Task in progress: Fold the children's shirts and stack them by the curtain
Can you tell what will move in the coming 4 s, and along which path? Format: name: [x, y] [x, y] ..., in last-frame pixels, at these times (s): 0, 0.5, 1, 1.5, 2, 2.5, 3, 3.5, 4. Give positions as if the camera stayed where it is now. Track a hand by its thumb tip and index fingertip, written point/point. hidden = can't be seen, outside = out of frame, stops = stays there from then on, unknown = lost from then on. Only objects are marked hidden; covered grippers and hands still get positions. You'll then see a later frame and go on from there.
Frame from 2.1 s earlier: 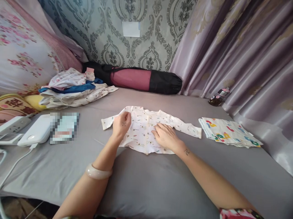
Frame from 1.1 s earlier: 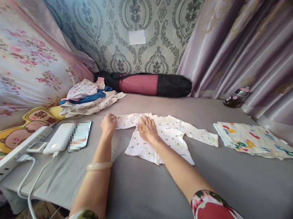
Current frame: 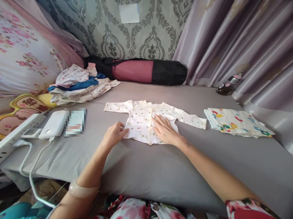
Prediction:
left hand: [128, 129]/[124, 128] [127, 129]/[126, 123] [156, 114]/[160, 113] [169, 121]/[170, 118] [170, 122]/[170, 114] [161, 116]/[161, 111] [162, 117]/[162, 114] [167, 117]/[164, 115] [200, 129]/[200, 124]
right hand: [153, 127]/[151, 118] [155, 132]/[154, 123] [160, 121]/[156, 116] [167, 106]/[166, 105] [170, 106]/[166, 103] [158, 127]/[158, 116] [158, 128]/[157, 118] [181, 125]/[179, 128] [175, 133]/[175, 133]

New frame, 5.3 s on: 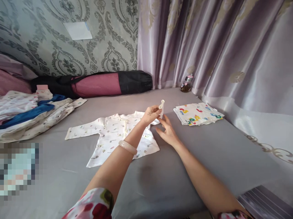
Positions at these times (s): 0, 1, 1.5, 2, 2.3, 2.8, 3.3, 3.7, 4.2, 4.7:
left hand: [164, 110]/[164, 111] [147, 122]/[145, 115] [148, 124]/[146, 115] [138, 121]/[139, 116] [120, 119]/[121, 116] [116, 117]/[119, 115] [121, 122]/[124, 120] [121, 124]/[124, 121] stops
right hand: [156, 128]/[156, 117] [165, 109]/[165, 104] [148, 104]/[146, 99] [136, 110]/[136, 104] [128, 118]/[129, 109] [121, 133]/[116, 125] [128, 123]/[130, 116] [128, 123]/[131, 116] [133, 121]/[139, 115] [138, 120]/[144, 114]

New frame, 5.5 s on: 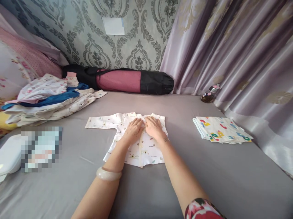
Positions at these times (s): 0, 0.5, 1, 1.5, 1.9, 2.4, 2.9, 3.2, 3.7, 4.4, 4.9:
left hand: [143, 127]/[144, 121] [144, 127]/[143, 120] [144, 127]/[144, 120] [143, 126]/[144, 120] [142, 126]/[143, 121] [143, 127]/[141, 121] [144, 127]/[142, 121] [144, 128]/[142, 121] [143, 126]/[141, 121] [138, 124]/[136, 126] [139, 122]/[140, 119]
right hand: [146, 121]/[144, 119] [142, 116]/[141, 116] [142, 114]/[141, 115] [147, 119]/[146, 116] [144, 120]/[145, 115] [156, 119]/[156, 114] [165, 134]/[167, 136] [166, 133]/[167, 132] [170, 134]/[169, 134] [169, 133]/[164, 132] [157, 126]/[154, 123]

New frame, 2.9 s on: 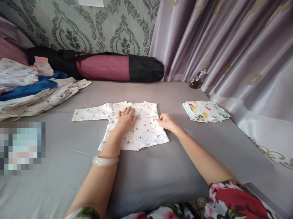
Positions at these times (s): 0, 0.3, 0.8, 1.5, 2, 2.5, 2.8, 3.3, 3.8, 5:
left hand: [137, 115]/[135, 110] [137, 116]/[134, 110] [136, 115]/[134, 109] [131, 113]/[129, 115] [132, 110]/[132, 108] [136, 115]/[135, 109] [135, 116]/[132, 109] [131, 116]/[127, 110] [120, 112]/[121, 109] [85, 116]/[74, 118]
right hand: [158, 120]/[159, 122] [159, 118]/[160, 118] [162, 119]/[162, 120] [161, 119]/[156, 118] [150, 112]/[147, 111] [139, 114]/[136, 107] [140, 113]/[139, 106] [146, 111]/[151, 105] [139, 110]/[141, 104] [124, 107]/[123, 103]

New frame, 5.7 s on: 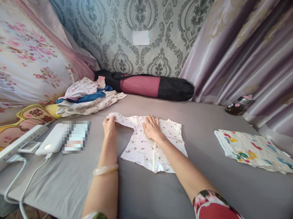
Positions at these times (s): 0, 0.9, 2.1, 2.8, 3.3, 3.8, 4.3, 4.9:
left hand: [115, 116]/[114, 117] [126, 107]/[126, 103] [142, 125]/[143, 121] [154, 127]/[155, 121] [154, 129]/[153, 122] [155, 129]/[155, 123] [154, 127]/[153, 121] [153, 126]/[151, 122]
right hand: [143, 123]/[145, 118] [138, 118]/[140, 117] [167, 128]/[165, 127] [158, 130]/[157, 122] [156, 132]/[155, 124] [159, 130]/[159, 123] [161, 129]/[163, 122] [163, 127]/[167, 124]

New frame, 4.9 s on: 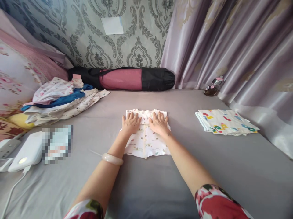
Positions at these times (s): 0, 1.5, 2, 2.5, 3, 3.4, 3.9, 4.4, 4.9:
white patterned baby shirt: [146, 133] [146, 133] [146, 133] [145, 133] [145, 133] [146, 126] [146, 119] stops
left hand: [140, 118]/[138, 115] [141, 131]/[142, 122] [126, 137]/[123, 126] [121, 144]/[118, 135] [117, 150]/[124, 140] [124, 129]/[125, 129] [126, 114]/[127, 113] [127, 114]/[126, 111] [125, 116]/[129, 112]
right hand: [150, 117]/[154, 113] [149, 133]/[147, 123] [168, 147]/[163, 136] [173, 146]/[172, 138] [176, 150]/[168, 144] [168, 129]/[166, 128] [168, 113]/[165, 111] [166, 113]/[165, 115] [167, 113]/[166, 115]

